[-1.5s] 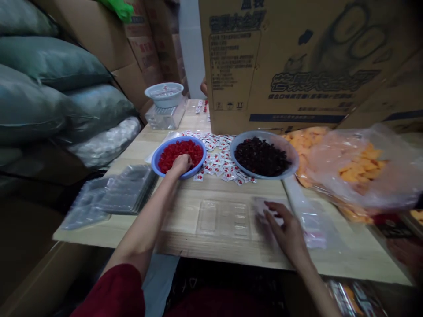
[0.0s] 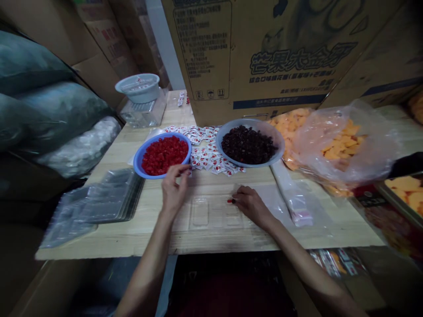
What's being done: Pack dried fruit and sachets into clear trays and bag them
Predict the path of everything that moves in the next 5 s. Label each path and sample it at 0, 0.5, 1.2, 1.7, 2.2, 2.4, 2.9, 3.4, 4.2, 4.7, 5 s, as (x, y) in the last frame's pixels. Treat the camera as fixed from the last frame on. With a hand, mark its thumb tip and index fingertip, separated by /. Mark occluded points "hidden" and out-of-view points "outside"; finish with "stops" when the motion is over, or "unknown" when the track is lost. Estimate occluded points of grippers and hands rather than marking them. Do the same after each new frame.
red dried fruit piece: hidden hidden (215, 189) (229, 212) stops
dark dried fruit piece: hidden (264, 152) (258, 163) (235, 211) (231, 208) stops
red dried fruit piece: hidden hidden hidden hidden hidden hidden (178, 156) (174, 160) (234, 221) stops
red dried fruit piece: hidden hidden hidden hidden hidden hidden hidden (180, 157) (239, 222) (234, 217) (235, 217)
left hand: (186, 172)/(189, 167) (172, 169)/(171, 166) (212, 191)/(213, 189) (199, 185)/(202, 183) (174, 158)/(172, 153) (175, 159)/(174, 154) (179, 160)/(178, 157) (175, 160)/(171, 157) (233, 223)/(235, 222) (215, 185)/(217, 182) (218, 169)/(216, 170)
right hand: (238, 201)/(232, 202) (265, 154)/(261, 152) (257, 166)/(256, 162) (243, 209)/(238, 208) (255, 211)/(251, 208) (254, 211)/(250, 208) (240, 208)/(237, 207) (179, 155)/(181, 153) (243, 224)/(241, 226) (238, 226)/(230, 219) (248, 208)/(242, 202)

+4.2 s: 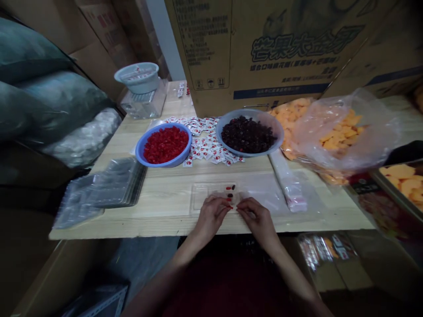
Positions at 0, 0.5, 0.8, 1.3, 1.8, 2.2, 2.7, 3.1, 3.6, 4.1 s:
white sachet with red logo: hidden hidden hidden (212, 171) (213, 191) stops
white sachet with red logo: hidden hidden hidden hidden hidden (215, 187) (215, 207) stops
left hand: (230, 208)/(232, 206) (214, 173)/(216, 170) (218, 159)/(216, 160) (210, 171)/(209, 175) (211, 189)/(210, 191) (213, 190)/(213, 184) (213, 202)/(215, 203) (209, 197)/(208, 191) (220, 192)/(221, 186) (207, 188)/(207, 184)
right hand: (239, 208)/(238, 210) (236, 211)/(228, 204) (245, 194)/(239, 188) (226, 170)/(221, 166) (219, 168)/(214, 165) (216, 188)/(218, 192) (225, 210)/(222, 211) (318, 187)/(315, 179) (358, 131)/(350, 139) unknown

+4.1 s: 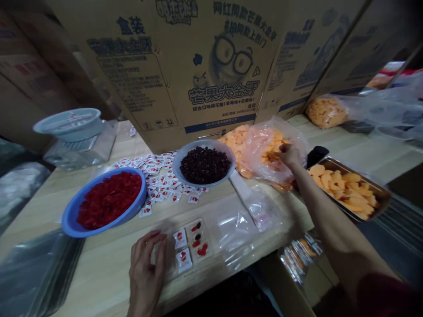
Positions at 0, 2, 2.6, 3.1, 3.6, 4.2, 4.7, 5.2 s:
orange mango-shaped piece: hidden hidden (341, 174) (150, 253) (152, 252) (155, 270) stops
left hand: (165, 246)/(165, 239) (163, 254)/(164, 245) (160, 251)/(161, 243) (157, 249)/(160, 233) (157, 260)/(155, 245) (153, 262)/(164, 256) (154, 261)/(160, 251) (180, 275)/(175, 245)

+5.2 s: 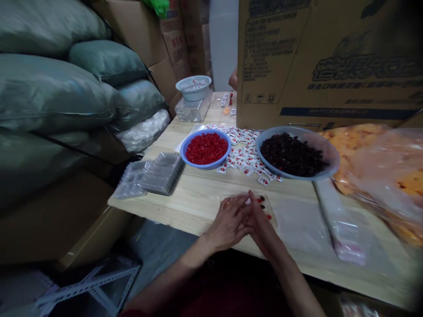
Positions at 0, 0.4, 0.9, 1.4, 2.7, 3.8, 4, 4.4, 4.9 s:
clear compartment tray: (247, 210) (247, 210) (242, 216) (242, 216) (244, 216) (247, 226) (236, 207) (228, 201) (230, 202)
red dried fruit piece: (258, 203) (258, 203) (258, 208) (258, 210) (259, 209) (263, 215) (248, 193) (239, 186) (241, 187)
dark dried fruit piece: (262, 199) (262, 199) (262, 207) (263, 209) (263, 209) (268, 215) (253, 191) (243, 183) (245, 184)
red dried fruit piece: (258, 218) (257, 218) (256, 219) (256, 220) (258, 219) (265, 232) (250, 204) (243, 197) (245, 198)
dark dried fruit piece: (262, 207) (262, 207) (259, 216) (259, 216) (261, 216) (265, 227) (254, 201) (244, 193) (247, 193)
red dried fruit piece: hidden hidden hidden (258, 229) (261, 229) (267, 242) (257, 213) (248, 204) (251, 206)
red dried fruit piece: (269, 217) hidden hidden hidden hidden (271, 240) (260, 211) (252, 202) (254, 202)
white sachet with red logo: (245, 204) (245, 204) (244, 205) (244, 205) (245, 205) (247, 214) (234, 196) (226, 190) (227, 192)
white sachet with red logo: (247, 221) (247, 221) (242, 223) (243, 223) (244, 222) (249, 236) (240, 215) (234, 208) (236, 209)
orange mango-shaped piece: (229, 219) (229, 219) (226, 218) (226, 218) (227, 217) (229, 231) (223, 218) (217, 214) (219, 216)
orange mango-shaped piece: (228, 209) (228, 209) (227, 206) (228, 206) (230, 206) (232, 217) (223, 204) (215, 201) (217, 202)
clear plastic tray lid: (162, 170) (162, 170) (165, 171) (167, 168) (248, 214) (255, 227) (245, 206) (238, 200) (238, 203)
clear plastic packaging bag: (301, 225) (301, 225) (301, 225) (301, 225) (301, 225) (301, 225) (301, 225) (301, 225) (296, 217)
left hand: (251, 225)/(253, 203) (176, 165)/(173, 164) (173, 169)/(172, 172) (173, 170)/(172, 172) (226, 205)/(223, 194) (236, 222)/(234, 215) (228, 211)/(225, 206) (221, 206)/(218, 202) (222, 209)/(221, 205)
right hand: (254, 203)/(243, 190) (265, 227)/(262, 214) (261, 242)/(258, 227) (263, 243)/(260, 228) (266, 222)/(273, 208) (274, 226)/(276, 206) (293, 227)/(291, 218) (288, 231)/(286, 232) (289, 236)/(290, 233)

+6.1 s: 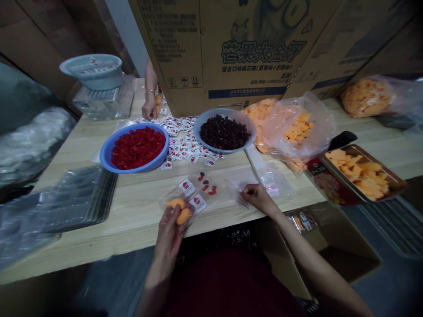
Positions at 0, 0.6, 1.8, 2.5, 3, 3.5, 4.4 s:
clear compartment tray: (191, 196) (214, 207) (218, 213) (204, 206) (212, 212) (216, 213) (224, 208)
red dried fruit piece: (200, 179) (225, 194) (226, 197) (210, 188) (219, 193) (225, 197) hidden
dark dried fruit piece: (202, 174) (229, 190) (230, 194) (214, 184) (223, 189) hidden hidden
red dried fruit piece: (205, 188) (227, 202) hidden (215, 197) (224, 202) hidden hidden
dark dried fruit piece: (206, 182) (229, 198) hidden (217, 192) (225, 197) hidden hidden
red dried fruit piece: (211, 193) (232, 209) hidden (222, 202) (229, 208) (233, 213) hidden
red dried fruit piece: (214, 188) (235, 206) hidden (224, 198) (232, 204) (236, 210) hidden
white sachet with red logo: (187, 187) (213, 197) (217, 203) (200, 196) (210, 201) (216, 203) (223, 198)
white sachet with red logo: (198, 203) (219, 214) (224, 220) (210, 211) (219, 217) (221, 219) (229, 214)
orange mango-shaped piece: (184, 216) (204, 223) (208, 230) (196, 225) (204, 229) (206, 228) (214, 222)
orange mango-shaped piece: (176, 203) (197, 208) (199, 218) (186, 214) (195, 218) (199, 215) (207, 209)
clear plastic tray lid: (191, 195) (214, 206) (218, 211) (204, 204) (212, 210) (216, 211) (224, 206)
clear plastic packaging bag: (246, 188) (248, 188) (248, 194) (243, 191) (245, 195) stops
left hand: (184, 206)/(181, 203) (205, 212)/(202, 208) (208, 221)/(202, 216) (194, 217)/(189, 210) (203, 221)/(197, 216) (207, 220)/(201, 213) (214, 212)/(209, 208)
right hand: (241, 194)/(244, 199) (242, 197)/(242, 199) (240, 199)/(238, 203) (237, 196)/(237, 199) (238, 196)/(239, 198) (238, 193)/(238, 195) (236, 193)/(236, 191)

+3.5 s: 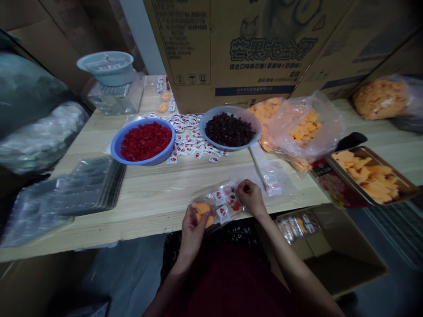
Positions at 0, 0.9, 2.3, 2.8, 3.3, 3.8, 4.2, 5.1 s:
clear compartment tray: (218, 207) (225, 202) (215, 198) (222, 200) (229, 206) (231, 203) (237, 200) (237, 197)
red dried fruit piece: (227, 192) hidden (222, 181) (227, 183) hidden hidden hidden (244, 181)
dark dried fruit piece: hidden hidden (226, 177) (231, 180) hidden hidden hidden (247, 179)
red dried fruit piece: hidden hidden (227, 190) (231, 192) hidden hidden hidden (248, 190)
dark dried fruit piece: hidden hidden (228, 185) (232, 188) hidden hidden hidden (249, 187)
red dried fruit piece: (235, 208) hidden (232, 194) (235, 196) (242, 203) hidden hidden (254, 195)
red dried fruit piece: (238, 205) hidden (235, 192) (238, 194) (246, 202) hidden hidden (257, 193)
white sachet with red logo: (218, 197) (225, 193) (215, 188) (220, 190) (228, 196) (230, 194) (235, 192) (236, 189)
white sachet with red logo: (222, 213) (231, 208) (221, 203) (226, 205) (233, 212) (237, 208) (243, 207) (244, 202)
orange mango-shaped piece: (208, 220) (216, 215) (202, 213) (214, 216) (219, 219) (225, 215) (229, 216) (231, 211)
orange mango-shaped piece: (202, 208) (209, 203) (198, 203) (205, 205) (213, 210) (217, 204) (221, 206) (224, 203)
clear plastic tray lid: (218, 205) (225, 201) (215, 196) (222, 198) (229, 204) (231, 202) (237, 199) (237, 195)
clear plastic packaging bag: (246, 190) (247, 189) (250, 187) (250, 189) (251, 192) (247, 190) (247, 193) (237, 197)
left hand: (209, 212)/(203, 207) (216, 206)/(211, 202) (205, 208)/(199, 202) (212, 209)/(206, 204) (220, 213)/(215, 208) (224, 208)/(217, 203) (224, 212)/(224, 206) (217, 213)/(210, 219)
right hand: (240, 189)/(240, 192) (238, 189)/(238, 187) (246, 181)/(246, 183) (245, 184)/(247, 186) (247, 181)/(245, 184) (235, 184)/(235, 189) (253, 203)/(248, 203) (221, 230)/(215, 225)

